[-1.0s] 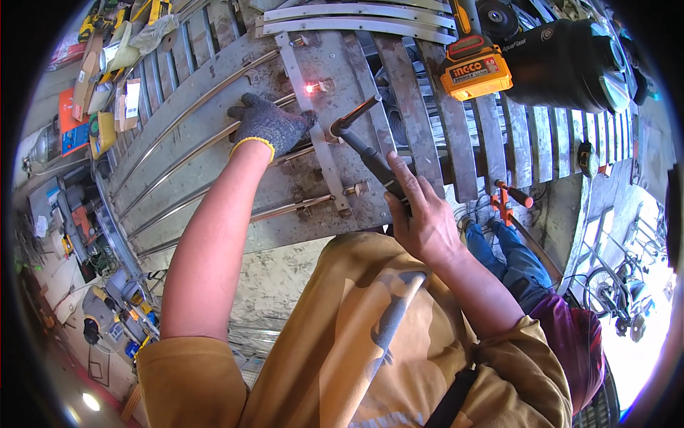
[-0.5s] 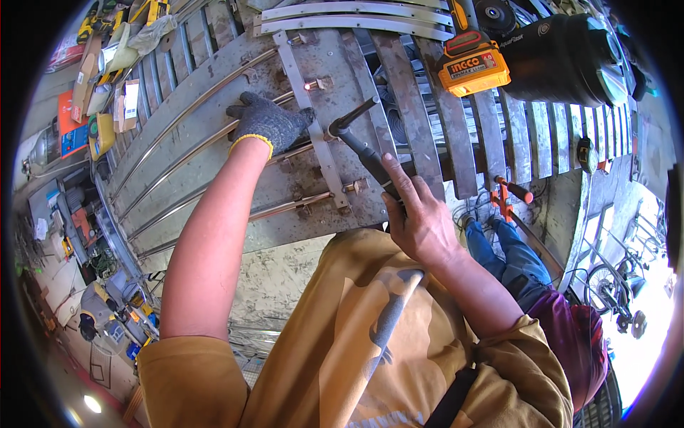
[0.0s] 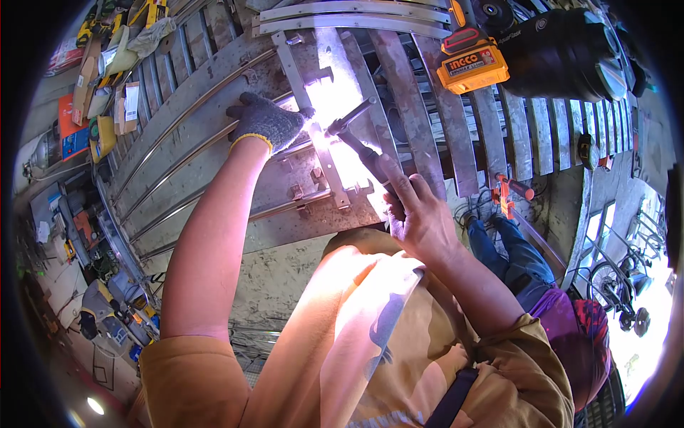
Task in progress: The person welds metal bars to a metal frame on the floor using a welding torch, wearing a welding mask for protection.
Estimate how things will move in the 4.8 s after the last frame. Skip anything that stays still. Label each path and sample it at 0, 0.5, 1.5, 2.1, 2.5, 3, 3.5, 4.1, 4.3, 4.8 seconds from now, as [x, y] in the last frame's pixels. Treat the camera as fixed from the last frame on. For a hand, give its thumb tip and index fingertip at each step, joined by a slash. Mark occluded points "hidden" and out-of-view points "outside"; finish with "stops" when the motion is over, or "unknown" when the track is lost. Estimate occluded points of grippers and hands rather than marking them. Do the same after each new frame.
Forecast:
black TIG welding torch: [368, 158] [366, 157] hidden hidden [231, 41] [301, 65] [310, 70] [314, 71] [315, 72] [318, 107]
left hand: [304, 115]/[248, 94] [303, 111]/[237, 98] [303, 97]/[239, 87] [322, 105]/[244, 84] [329, 102]/[247, 81] [330, 93]/[252, 76] [328, 84]/[253, 72] [317, 84]/[254, 72] [299, 84]/[256, 72] [323, 88]/[249, 74]
right hand: [385, 200]/[385, 155] [386, 200]/[395, 149] outside/[607, 379] unknown

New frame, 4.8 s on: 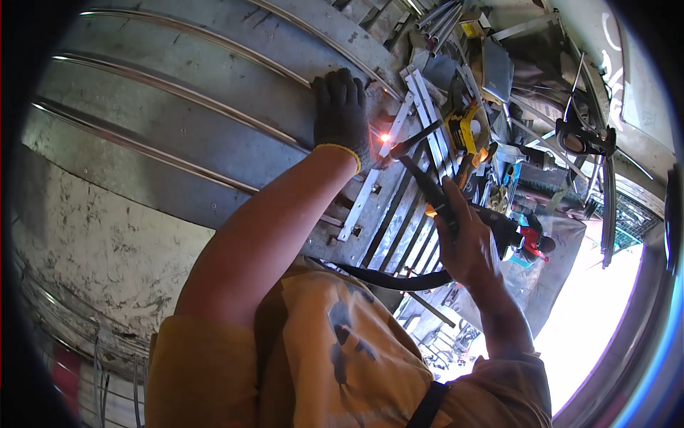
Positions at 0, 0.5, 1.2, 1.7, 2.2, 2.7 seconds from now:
black TIG welding torch: [426, 185] [406, 201] [398, 199] [394, 205] [435, 227] [409, 215]
left hand: [372, 144]/[355, 76] [366, 138]/[356, 76] [363, 120]/[356, 79] [362, 121]/[356, 80] [369, 147]/[354, 74] [303, 191]/[284, 130]
right hand: [441, 218]/[452, 175] [419, 234]/[419, 192] [415, 232]/[410, 197] [407, 243]/[405, 205] [427, 256]/[459, 229] [394, 239]/[424, 219]

